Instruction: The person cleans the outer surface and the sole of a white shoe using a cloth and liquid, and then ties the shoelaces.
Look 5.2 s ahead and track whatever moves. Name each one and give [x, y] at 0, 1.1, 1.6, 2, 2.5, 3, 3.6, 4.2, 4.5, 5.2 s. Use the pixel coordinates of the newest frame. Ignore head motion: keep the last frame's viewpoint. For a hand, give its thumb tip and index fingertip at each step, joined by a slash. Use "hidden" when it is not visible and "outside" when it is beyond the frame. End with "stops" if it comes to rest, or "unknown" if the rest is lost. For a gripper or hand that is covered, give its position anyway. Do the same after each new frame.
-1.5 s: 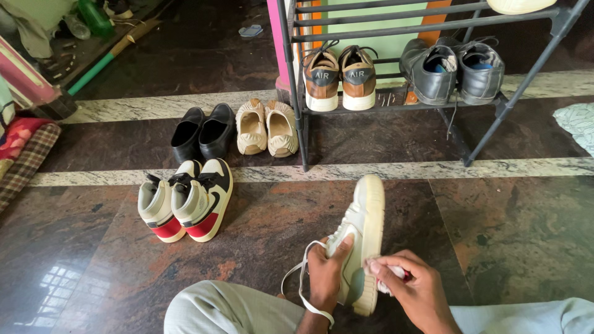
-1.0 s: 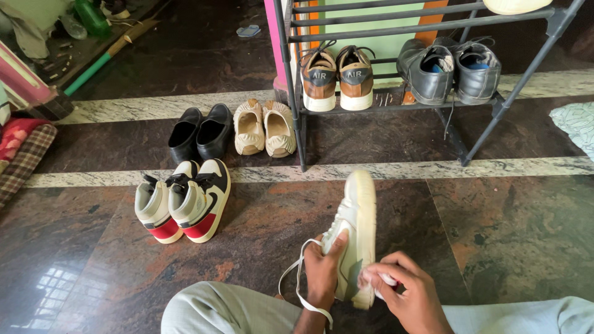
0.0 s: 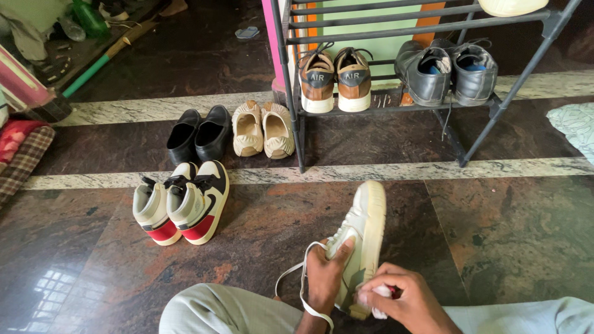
white sneaker with cream sole: [361, 248] [353, 243] [369, 254] [360, 249] [358, 245] [369, 254] [347, 241] [370, 255] [361, 250] [349, 244]
small white and red cloth: [379, 299] [382, 295] [399, 267] [387, 276] [387, 280] [396, 270] [379, 288] [406, 220] [388, 272] [379, 270]
left hand: [350, 241]/[350, 243] [342, 237]/[344, 241] [360, 245]/[359, 250] [348, 241]/[347, 243] [346, 239]/[347, 242] [360, 246]/[359, 249] [341, 239]/[339, 236] [365, 252]/[362, 250] [355, 248]/[354, 246] [340, 240]/[340, 238]
right hand: [366, 299]/[361, 291] [372, 295]/[371, 293] [388, 259]/[391, 251] [377, 272]/[379, 269] [378, 275]/[378, 270] [387, 266]/[389, 257] [372, 282]/[371, 278] [398, 214]/[400, 208] [381, 270]/[382, 266] [371, 265]/[373, 259]

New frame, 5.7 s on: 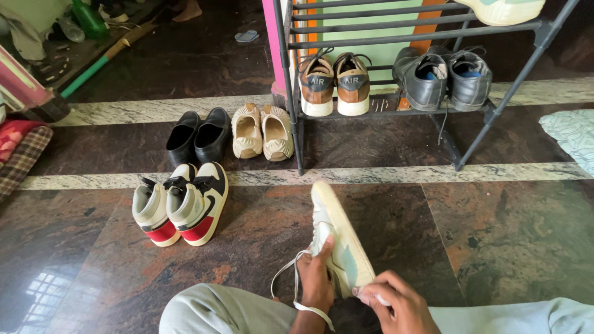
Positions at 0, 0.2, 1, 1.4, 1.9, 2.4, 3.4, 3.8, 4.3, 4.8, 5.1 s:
white sneaker with cream sole: [341, 241] [340, 244] [337, 248] [339, 249] [335, 244] [342, 246] [348, 247] [342, 245] [353, 248] [338, 242] [337, 239]
small white and red cloth: [373, 297] [380, 297] [375, 276] [388, 273] [378, 278] [383, 251] [387, 222] [388, 271] [394, 235] [380, 251] [384, 275]
left hand: [329, 239]/[332, 237] [318, 237]/[326, 237] [310, 237]/[331, 231] [311, 237]/[333, 231] [309, 231]/[342, 229] [320, 231]/[357, 232] [327, 228]/[357, 226] [318, 230]/[353, 231] [327, 230]/[362, 235] [313, 228]/[351, 229] [310, 227]/[344, 225]
right hand: [369, 298]/[366, 290] [375, 295]/[371, 286] [370, 273]/[372, 268] [387, 269]/[387, 262] [374, 278]/[371, 272] [374, 249]/[373, 242] [379, 216]/[376, 211] [381, 265]/[375, 264] [387, 230]/[382, 226] [372, 252]/[365, 248] [379, 272]/[374, 268]

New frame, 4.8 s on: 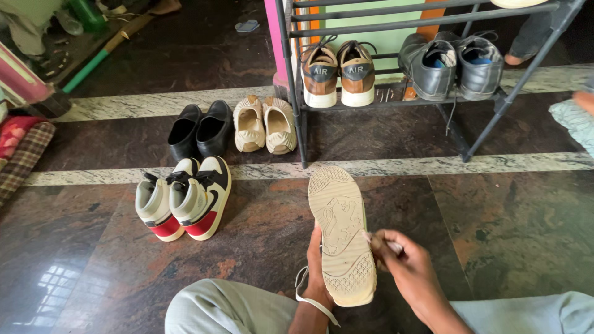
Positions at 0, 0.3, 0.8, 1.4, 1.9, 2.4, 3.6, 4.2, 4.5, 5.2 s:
white sneaker with cream sole: [343, 236] [341, 233] [350, 237] [349, 237] [354, 238] [363, 243] [364, 245] [359, 241] [357, 238] [356, 245]
small white and red cloth: [385, 245] [390, 269] [361, 251] [360, 277] [362, 286] [374, 242] [370, 274] [406, 274] [402, 282] hidden
left hand: [317, 222]/[355, 222] [314, 221]/[348, 218] [320, 222]/[355, 219] [318, 222]/[351, 216] [322, 222]/[355, 220] [333, 224]/[363, 222] [334, 224]/[362, 225] [327, 221]/[361, 221] stops
right hand: [377, 246]/[370, 242] [385, 266]/[379, 262] [355, 255]/[354, 245] [354, 282]/[350, 272] [368, 284]/[354, 272] [371, 243]/[366, 233] [376, 287]/[371, 277] [411, 266]/[396, 252] [379, 277]/[383, 267] [375, 277]/[370, 265]

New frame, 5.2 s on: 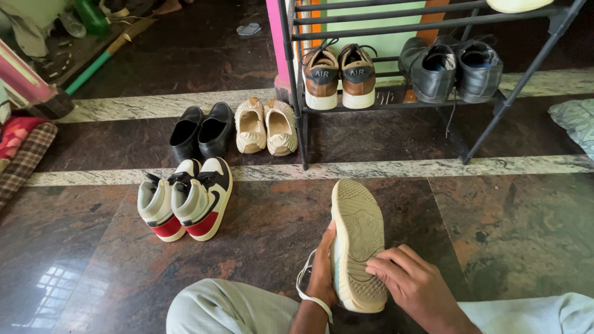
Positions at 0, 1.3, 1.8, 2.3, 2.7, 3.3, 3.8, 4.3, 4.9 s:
white sneaker with cream sole: [358, 244] [358, 239] [356, 237] [354, 236] [354, 236] [361, 242] [346, 237] [362, 242] [361, 243]
small white and red cloth: hidden [396, 264] [408, 263] [417, 256] [397, 250] [391, 251] [370, 279] [368, 243] [370, 265]
left hand: [330, 224]/[355, 225] [329, 220]/[355, 218] [326, 222]/[343, 221] [323, 220]/[343, 218] [324, 221]/[346, 219] [335, 223]/[358, 225] [317, 224]/[340, 224] [336, 223]/[358, 226] [340, 227]/[349, 241]
right hand: [377, 276]/[372, 263] [383, 259]/[378, 244] [394, 259]/[391, 244] [398, 249]/[405, 234] [393, 258]/[404, 227] [393, 253]/[396, 238] [370, 285]/[364, 269] [373, 245]/[367, 229] [364, 269]/[362, 252]

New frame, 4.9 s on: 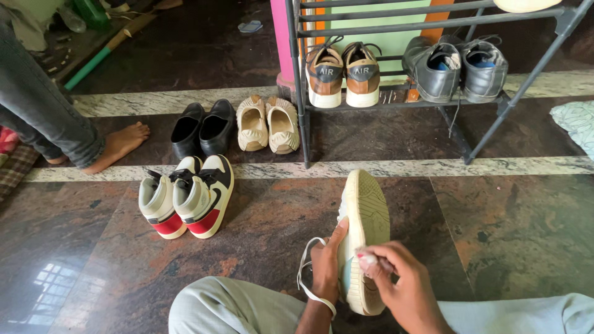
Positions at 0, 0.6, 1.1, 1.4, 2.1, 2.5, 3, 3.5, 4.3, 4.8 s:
small white and red cloth: [372, 263] [389, 215] [383, 245] [398, 203] [373, 268] [391, 214] [371, 286] [387, 217] [371, 282] [386, 211]
left hand: [342, 224]/[351, 239] [358, 230]/[349, 245] [354, 230]/[346, 247] [358, 230]/[344, 243] [346, 228]/[343, 241] [358, 231]/[346, 241] [346, 230]/[339, 241] [354, 234]/[350, 244] [346, 229]/[343, 242] [355, 231]/[349, 239]
right hand: [367, 267]/[364, 250] [385, 217]/[387, 205] [374, 248]/[369, 237] [391, 205]/[393, 194] [370, 270]/[365, 257] [388, 214]/[385, 204] [370, 290]/[363, 275] [384, 218]/[377, 211] [366, 285]/[359, 273] [382, 215]/[377, 204]

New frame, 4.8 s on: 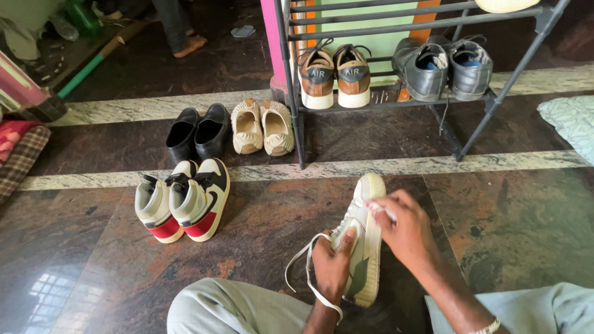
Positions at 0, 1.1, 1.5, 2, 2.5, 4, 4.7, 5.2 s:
white sneaker with cream sole: [362, 239] [365, 233] [357, 232] [352, 235] [361, 233] [383, 219] [372, 224] [365, 229]
small white and red cloth: [381, 211] [368, 240] [369, 272] [365, 233] [382, 240] [387, 244] [380, 242] [375, 229]
left hand: [351, 230]/[345, 239] [338, 228]/[351, 249] [339, 231]/[345, 243] [352, 240]/[340, 251] [378, 283]/[374, 259] [388, 263]/[386, 232] [348, 239]/[367, 218] [337, 225]/[357, 220]
right hand: [376, 214]/[371, 204] [365, 242]/[362, 231] [370, 275]/[363, 258] [363, 234]/[358, 228] [377, 239]/[377, 231] [388, 258]/[386, 240] [383, 254]/[378, 242] [375, 238]/[378, 222]

